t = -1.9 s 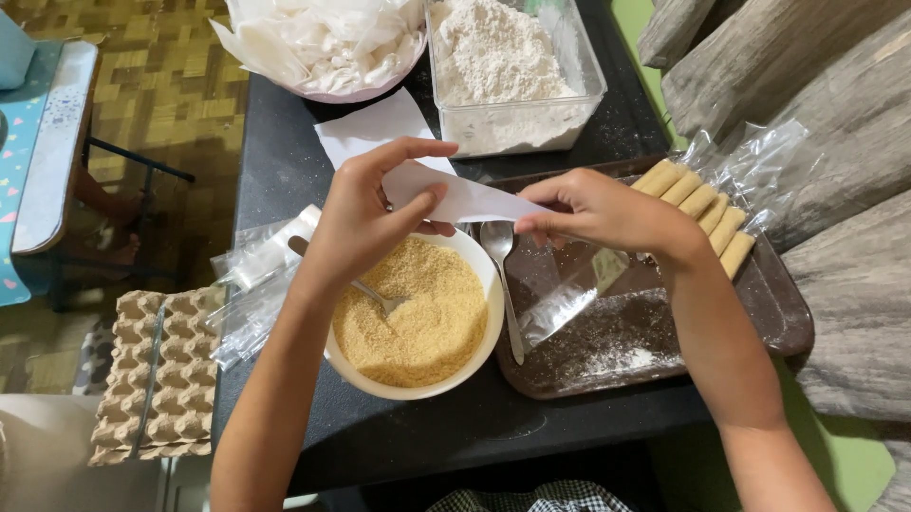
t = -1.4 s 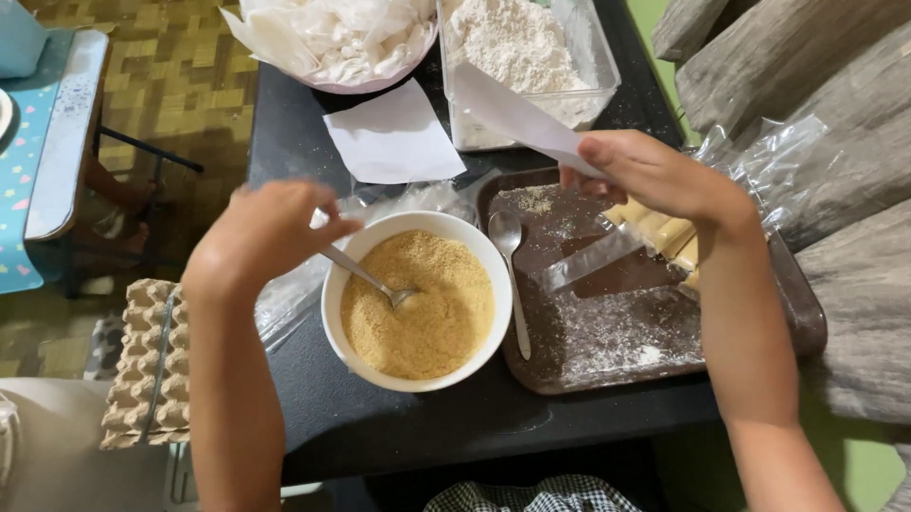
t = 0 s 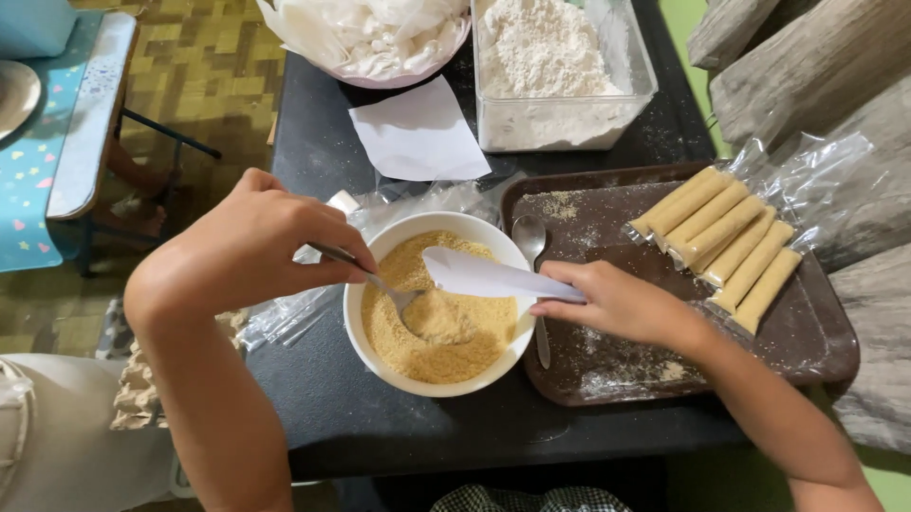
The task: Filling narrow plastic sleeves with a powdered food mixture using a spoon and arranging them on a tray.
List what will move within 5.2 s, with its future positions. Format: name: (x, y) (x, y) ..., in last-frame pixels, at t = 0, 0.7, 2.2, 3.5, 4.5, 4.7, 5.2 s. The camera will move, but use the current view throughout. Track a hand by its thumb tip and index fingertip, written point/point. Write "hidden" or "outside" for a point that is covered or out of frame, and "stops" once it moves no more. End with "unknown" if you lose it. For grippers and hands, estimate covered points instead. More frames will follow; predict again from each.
white paper funnel: (495, 279) (491, 297) (517, 247) (647, 183) (754, 152) (551, 237) (477, 260)
metal spoon: (387, 289) (424, 296) (374, 263) (414, 256) (426, 300) (413, 289) (382, 295)
narrow clear plastic sleeve: (705, 316) hidden (632, 332) (616, 302) (660, 318) (624, 326) (597, 331)
left hand: (364, 282)/(367, 278) (405, 279)/(402, 287) (345, 257)/(349, 247) (372, 254)/(380, 255) (416, 291)/(418, 293) (393, 288)/(410, 280) (369, 284)/(384, 278)
right hand: (536, 313)/(553, 312) (529, 331)/(533, 324) (547, 290)/(538, 293) (629, 250)/(605, 259) (706, 257)/(680, 256) (570, 287)/(565, 275) (517, 303)/(519, 287)

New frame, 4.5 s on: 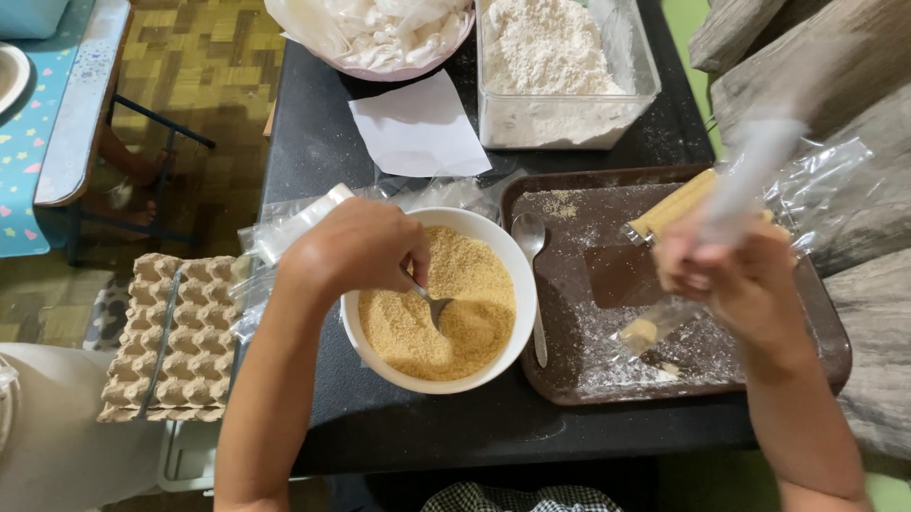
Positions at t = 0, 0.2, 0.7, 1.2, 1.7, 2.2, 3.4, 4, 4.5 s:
white paper funnel: (762, 154) (551, 235) (476, 257) (473, 262) (473, 266) (473, 262) (494, 225) (478, 240) (461, 290)
metal spoon: (424, 296) (412, 285) (384, 289) (395, 267) (403, 271) (399, 264) (379, 294) (384, 296) (400, 290)
narrow clear plastic sleeve: (662, 319) (622, 327) (595, 331) (592, 334) (593, 334) (593, 333) (589, 332) (588, 330) (596, 343)
left hand: (413, 287)/(415, 289) (391, 283)/(408, 275) (366, 279)/(382, 272) (360, 257)/(372, 257) (369, 259)/(382, 263) (363, 250)/(382, 255) (339, 288)/(349, 287) (342, 292)/(356, 288) (362, 274)/(378, 278)
right hand: (710, 258)/(684, 257) (570, 286)/(564, 274) (516, 302)/(518, 285) (511, 308)/(506, 290) (508, 305)/(511, 291) (511, 302)/(505, 287) (508, 280)/(514, 285) (515, 295)/(496, 269) (504, 328)/(514, 319)

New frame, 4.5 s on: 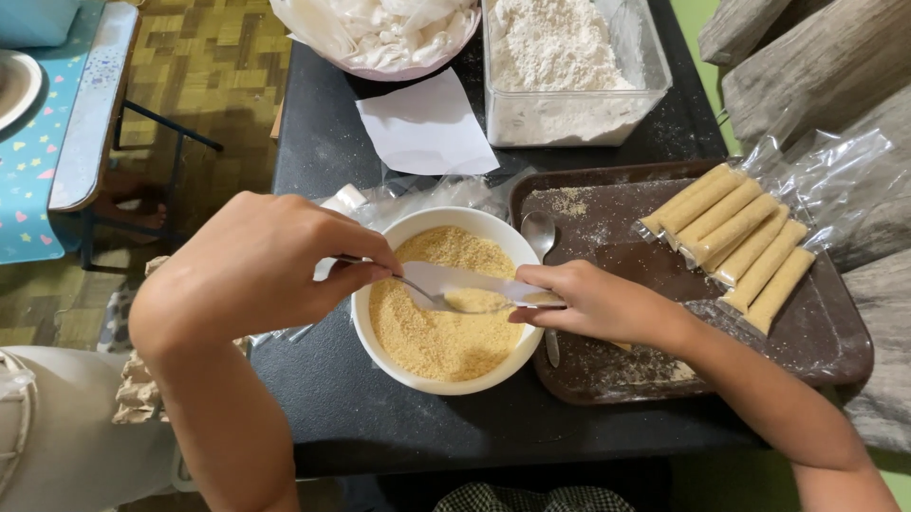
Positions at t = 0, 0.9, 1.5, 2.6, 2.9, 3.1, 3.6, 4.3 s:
white paper funnel: (474, 287) (503, 243) (574, 192) (634, 156) (531, 249) (512, 256) (495, 264) (486, 284)
metal spoon: (416, 287) (405, 322) (383, 267) (430, 253) (434, 274) (434, 284) (409, 296) (418, 287)
narrow clear plastic sleeve: (612, 338) (604, 327) (608, 314) (642, 290) (618, 309) (620, 322) (603, 328) (593, 338)
left hand: (378, 272)/(393, 275) (344, 300)/(374, 298) (345, 270)/(359, 257) (391, 244)/(389, 269) (393, 269)/(415, 269) (400, 272)/(429, 279) (380, 289)/(393, 294) (384, 273)/(400, 271)
right hand: (518, 325)/(529, 315) (531, 295)/(521, 284) (569, 261)/(570, 274) (634, 234)/(618, 236) (586, 301)/(569, 278) (558, 297)/(539, 270) (531, 305)/(539, 298) (522, 325)/(526, 319)

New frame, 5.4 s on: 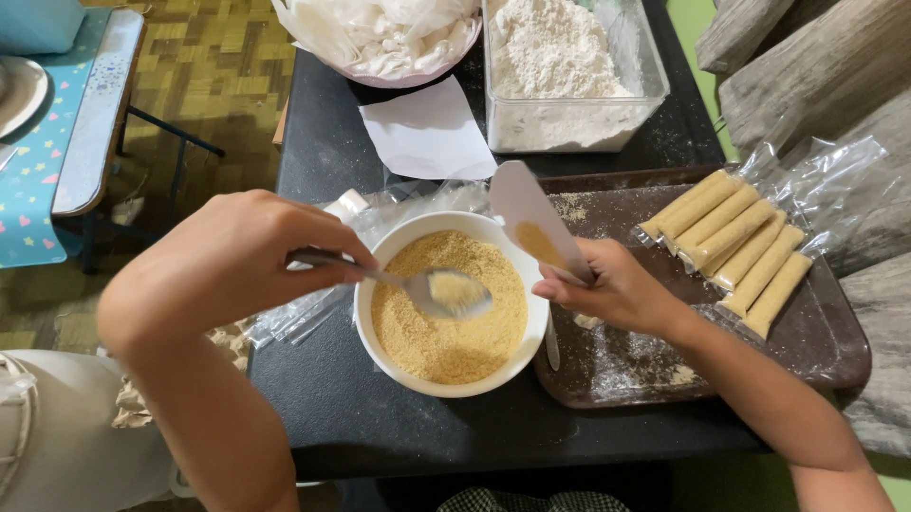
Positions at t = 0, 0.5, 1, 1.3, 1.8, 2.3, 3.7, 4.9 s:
white paper funnel: (537, 225) (679, 152) (704, 121) (558, 196) (489, 265) (485, 285) (690, 136) (497, 265)
metal spoon: (394, 280) (403, 255) (443, 289) (440, 301) (410, 293) (422, 290) (412, 294) (426, 296)
narrow clear plastic sleeve: (588, 317) (628, 286) (642, 294) (629, 318) (600, 329) hidden (635, 288) (597, 319)
left hand: (362, 282)/(374, 274) (376, 250)/(395, 256) (400, 267)/(435, 285) (414, 291)/(435, 296) (368, 284)/(392, 285) (387, 277)/(409, 281) (369, 294)/(394, 287) (384, 292)/(401, 284)
right hand: (541, 291)/(563, 295) (623, 242)/(629, 258) (635, 234)/(642, 247) (581, 275)/(572, 244) (526, 309)/(518, 297) (527, 323)/(516, 310) (631, 237)/(639, 253) (552, 308)/(534, 291)

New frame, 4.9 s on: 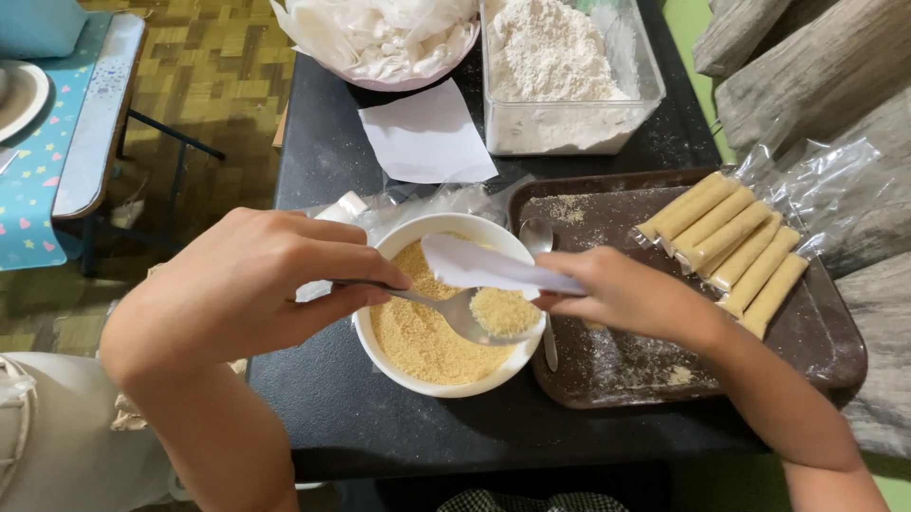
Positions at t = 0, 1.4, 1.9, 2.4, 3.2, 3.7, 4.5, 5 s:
white paper funnel: (495, 269) (611, 160) (624, 118) (727, 95) (819, 96) outside (783, 120) (897, 131)
metal spoon: (424, 300) (417, 285) (418, 283) (419, 285) (409, 272) (422, 276) (424, 281) (402, 261)
narrow clear plastic sleeve: (595, 323) (622, 287) (622, 285) (627, 268) (646, 256) hidden (771, 240) (752, 246)
left hand: (382, 296)/(399, 289) (375, 284)/(396, 276) (380, 282)/(400, 274) (376, 287)/(400, 277) (378, 272)/(392, 266) (389, 278)/(405, 271) (393, 283)/(406, 275) (369, 259)/(394, 264)
right hand: (550, 312)/(532, 295) (594, 240)/(602, 255) (608, 212)/(599, 225) (657, 179)/(625, 208) (735, 166)/(687, 191) outside/(890, 119) (778, 153)/(781, 169) (906, 104)/(877, 123)

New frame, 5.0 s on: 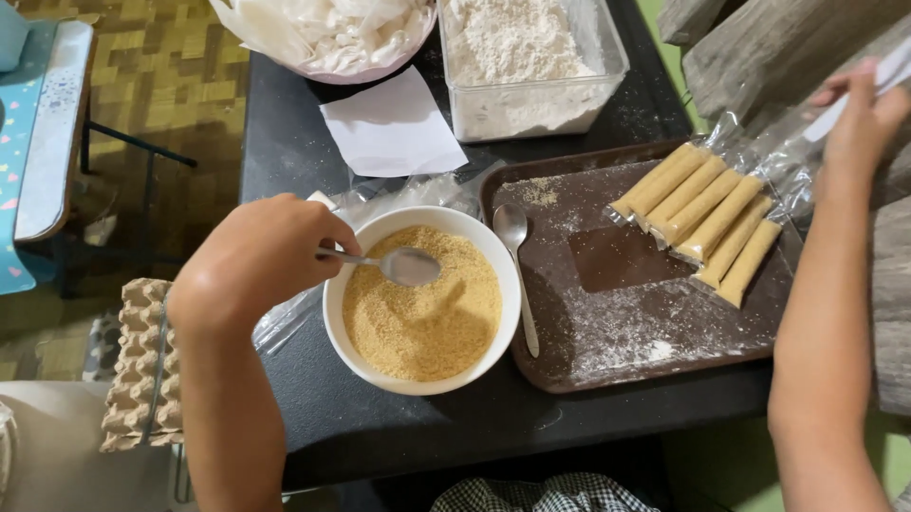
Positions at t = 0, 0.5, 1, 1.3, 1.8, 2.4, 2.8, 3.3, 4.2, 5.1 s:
white paper funnel: (863, 88) (719, 81) (510, 224) (511, 230) (509, 229) (503, 230) stops
metal spoon: (367, 260) (360, 231) (367, 274) (395, 296) (366, 332) (392, 236) (411, 279) (324, 311) (353, 302) (389, 292)
left hand: (332, 261)/(360, 264) (278, 255)/(366, 246) (320, 284)/(340, 275) (337, 300)/(349, 316) (322, 325)/(351, 334) (341, 243)/(364, 245) (366, 280)/(389, 276) (278, 312)/(268, 322) (331, 286)/(327, 271) (378, 288)/(377, 276)
right hand: (869, 59)/(842, 81) (700, 135)/(680, 157) (552, 243)/(532, 254) (551, 248)/(531, 251) (551, 248)/(556, 273) (545, 241)/(549, 272) (541, 247)/(531, 263) (543, 251)/(542, 274) (546, 242)/(547, 274) (539, 243)/(546, 277)

